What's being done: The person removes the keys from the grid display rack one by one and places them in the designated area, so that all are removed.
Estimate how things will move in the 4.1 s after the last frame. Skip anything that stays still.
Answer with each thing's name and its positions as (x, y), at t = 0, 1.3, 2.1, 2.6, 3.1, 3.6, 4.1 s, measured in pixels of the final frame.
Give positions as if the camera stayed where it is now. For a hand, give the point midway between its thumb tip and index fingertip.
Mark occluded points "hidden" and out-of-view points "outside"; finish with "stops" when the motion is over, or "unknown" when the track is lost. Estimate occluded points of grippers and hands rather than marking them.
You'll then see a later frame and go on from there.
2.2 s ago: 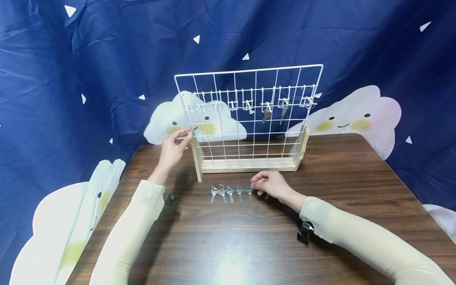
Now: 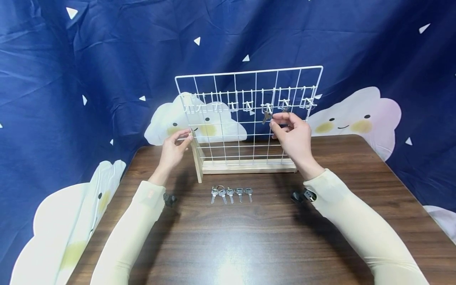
silver key with ring: (267, 116) (267, 118) (269, 123) (269, 126) (265, 139) (260, 155) (259, 166)
right hand: (277, 120) (275, 116) (279, 121) (280, 124) (273, 136) (269, 151) (267, 163)

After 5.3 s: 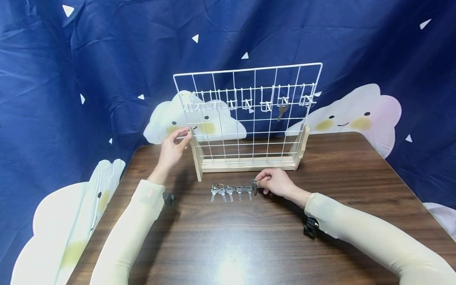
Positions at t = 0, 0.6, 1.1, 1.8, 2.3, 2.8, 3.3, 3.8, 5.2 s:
right hand: (262, 183) (263, 186) (264, 185) (266, 180) (269, 170) (273, 160) (274, 151) (282, 134) (290, 110)

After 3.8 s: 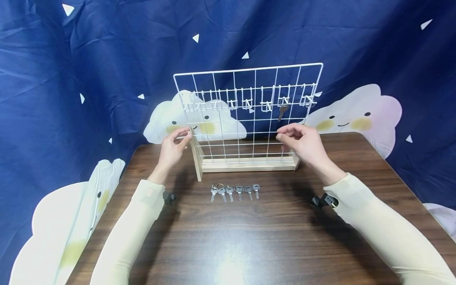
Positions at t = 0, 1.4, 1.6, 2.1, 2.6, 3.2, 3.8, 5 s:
silver key with ring: (283, 112) (282, 113) (282, 114) (281, 116) (284, 118) (287, 121) (277, 138) (268, 171)
right hand: (282, 135) (290, 110) (290, 110) (288, 110) (293, 112) (296, 115) (286, 134) (275, 168)

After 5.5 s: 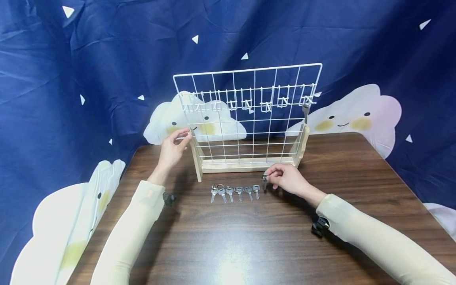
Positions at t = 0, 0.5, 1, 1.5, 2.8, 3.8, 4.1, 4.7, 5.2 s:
right hand: (271, 177) (269, 183) (272, 186) (271, 186) (278, 168) (298, 139) (305, 131) (315, 115) (311, 110)

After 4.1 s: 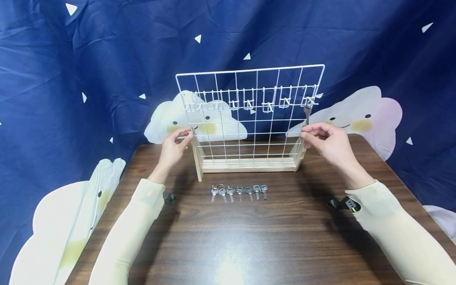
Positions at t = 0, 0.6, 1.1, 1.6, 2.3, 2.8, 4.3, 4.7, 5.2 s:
silver key with ring: (308, 113) (308, 113) (307, 113) (307, 114) (313, 114) (304, 129) (276, 169) (274, 178) (273, 186)
right hand: (307, 132) (317, 116) (313, 111) (315, 111) (321, 111) (313, 124) (282, 164) (279, 173) (279, 181)

